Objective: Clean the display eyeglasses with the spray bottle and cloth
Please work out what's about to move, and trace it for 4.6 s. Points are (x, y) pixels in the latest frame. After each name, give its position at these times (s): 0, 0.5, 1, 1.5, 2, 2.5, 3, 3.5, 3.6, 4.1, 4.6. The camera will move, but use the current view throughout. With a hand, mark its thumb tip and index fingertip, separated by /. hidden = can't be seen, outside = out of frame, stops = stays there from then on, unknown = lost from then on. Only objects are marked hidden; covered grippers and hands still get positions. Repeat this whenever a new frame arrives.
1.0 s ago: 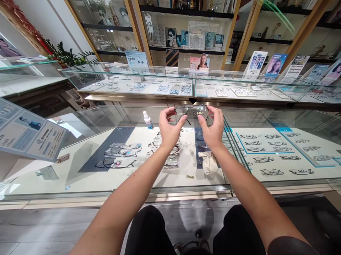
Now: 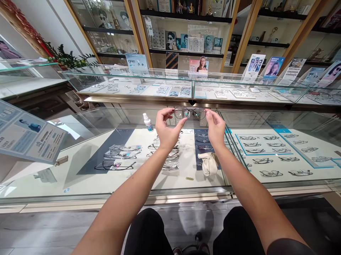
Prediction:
black-framed eyeglasses: (190, 113) (191, 113) (190, 115) (195, 119) (195, 124) (195, 120) (189, 114) (177, 115) (165, 121) (132, 141) (133, 144)
left hand: (188, 119)/(173, 110) (187, 119)/(172, 110) (186, 119)/(175, 110) (191, 123)/(183, 112) (194, 129)/(189, 116) (191, 123)/(188, 122) (193, 122)/(191, 126) (175, 119)/(173, 122) (159, 124)/(158, 126) (125, 140)/(129, 140) (121, 133)/(119, 131)
right hand: (207, 112)/(204, 110) (206, 112)/(202, 112) (206, 111)/(199, 113) (209, 109)/(200, 117) (199, 122)/(200, 125) (196, 121)/(197, 124) (191, 124)/(189, 125) (204, 124)/(201, 118) (205, 124)/(202, 119) (204, 125)/(203, 123) (203, 128)/(202, 126)

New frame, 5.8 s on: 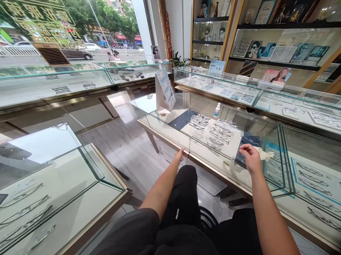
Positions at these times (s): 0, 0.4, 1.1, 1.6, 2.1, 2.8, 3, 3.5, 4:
white display drawer with glass front: hidden hidden (157, 155) (153, 160) (157, 164) stops

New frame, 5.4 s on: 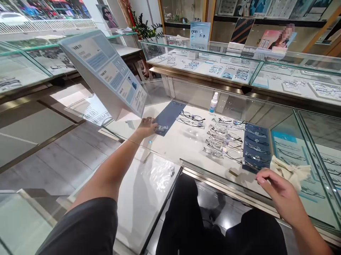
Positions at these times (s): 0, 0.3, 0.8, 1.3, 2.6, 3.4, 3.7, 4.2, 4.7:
black-framed eyeglasses: (192, 117) (192, 117) (192, 117) (192, 117) (192, 117) (194, 117) (186, 126) (145, 191) (159, 127)
thin-rimmed eyeglasses: (191, 123) (191, 123) (191, 123) (191, 123) (191, 123) (193, 122) (185, 132) (142, 198) (157, 132)
bunch of two dark wire-framed eyeglasses: (160, 128) (162, 130) (161, 129) (161, 129) hidden hidden hidden (157, 135) hidden

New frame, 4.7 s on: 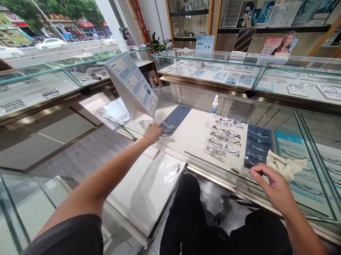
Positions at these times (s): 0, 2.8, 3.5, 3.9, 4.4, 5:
black-framed eyeglasses: (167, 127) hidden hidden hidden hidden (180, 115)
thin-rimmed eyeglasses: (166, 131) hidden hidden hidden hidden (175, 120)
bunch of two metal-framed eyeglasses: (223, 145) (223, 145) (223, 145) (223, 145) (226, 144) (169, 192)
left hand: (161, 134)/(161, 133) (155, 158)/(152, 156) (189, 160)/(181, 162) (224, 143)/(222, 142) (217, 144)/(215, 143) (162, 198)/(160, 192)

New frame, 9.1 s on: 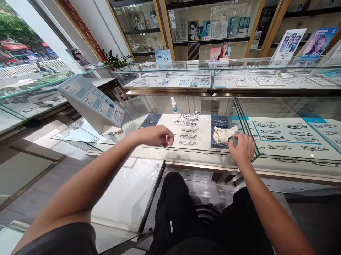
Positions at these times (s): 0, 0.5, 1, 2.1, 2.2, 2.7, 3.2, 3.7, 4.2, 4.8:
bunch of two light-framed eyeglasses: (185, 122) (185, 122) (190, 120) (152, 172) (152, 163) (167, 131) (172, 128) stops
left hand: (163, 143)/(168, 148) (178, 119)/(181, 122) (186, 123)/(185, 122) (143, 174)/(145, 177) (146, 166)/(146, 168) (162, 131)/(164, 133) (170, 130)/(171, 131) (170, 129)/(171, 129) (174, 127)/(173, 129) (172, 126)/(172, 128)

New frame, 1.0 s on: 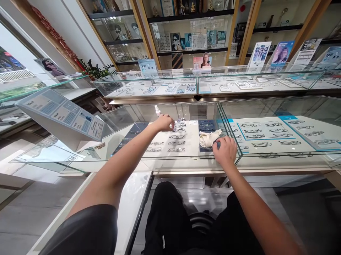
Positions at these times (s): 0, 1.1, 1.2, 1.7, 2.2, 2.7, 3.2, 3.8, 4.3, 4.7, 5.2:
bunch of two light-framed eyeglasses: (176, 127) (137, 186) (138, 176) (154, 141) (160, 136) (159, 135) (162, 135) (160, 135) stops
left hand: (173, 130)/(172, 129) (127, 191)/(130, 194) (130, 181)/(132, 183) (149, 141)/(151, 143) (158, 138)/(159, 140) (158, 138)/(158, 137) (162, 135)/(161, 137) (159, 135)/(159, 136) (144, 165)/(145, 163) (163, 173)/(161, 170) (170, 122)/(169, 120)
right hand: (216, 143)/(217, 143) (222, 143)/(220, 140) (222, 143)/(220, 141) (221, 144)/(220, 143) (222, 145)/(221, 145) (222, 145)/(221, 145) (222, 145)/(221, 146) (221, 144)/(220, 145) (222, 142)/(221, 142) (227, 138)/(232, 139) (227, 144)/(228, 145)

